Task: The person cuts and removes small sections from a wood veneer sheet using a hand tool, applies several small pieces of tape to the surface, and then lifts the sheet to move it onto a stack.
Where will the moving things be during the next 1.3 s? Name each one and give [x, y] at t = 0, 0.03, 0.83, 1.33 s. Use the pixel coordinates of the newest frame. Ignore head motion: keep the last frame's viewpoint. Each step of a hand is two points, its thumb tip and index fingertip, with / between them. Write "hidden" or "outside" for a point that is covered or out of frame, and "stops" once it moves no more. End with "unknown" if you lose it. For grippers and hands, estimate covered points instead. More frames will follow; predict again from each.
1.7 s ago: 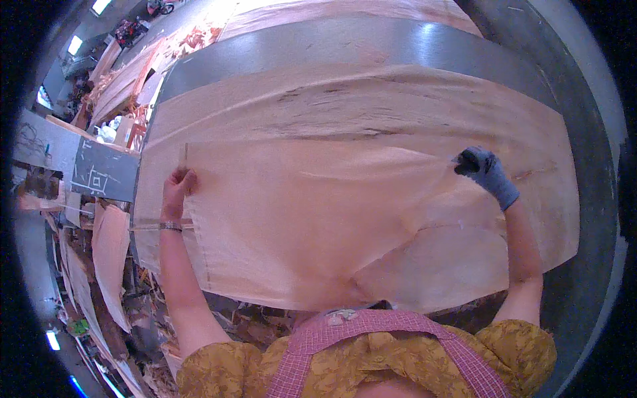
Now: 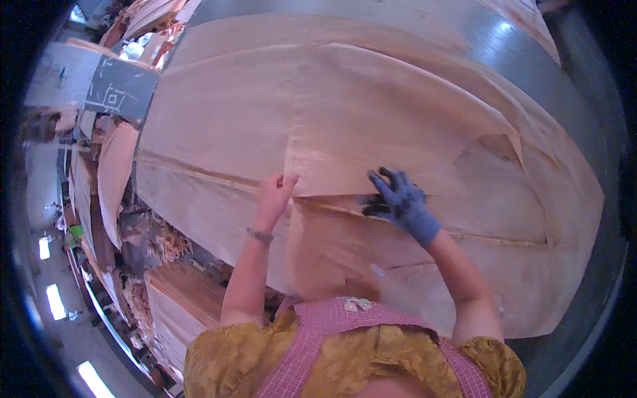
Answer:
small cutting knife: [364, 200] [355, 198] [321, 177] [450, 108]
left hand: [293, 178]/[286, 180] [294, 176]/[290, 178] [286, 194]/[286, 179] [276, 163]/[276, 164]
right hand: [371, 212]/[375, 174] [361, 210]/[362, 172] [324, 177]/[324, 167] [450, 113]/[455, 99]

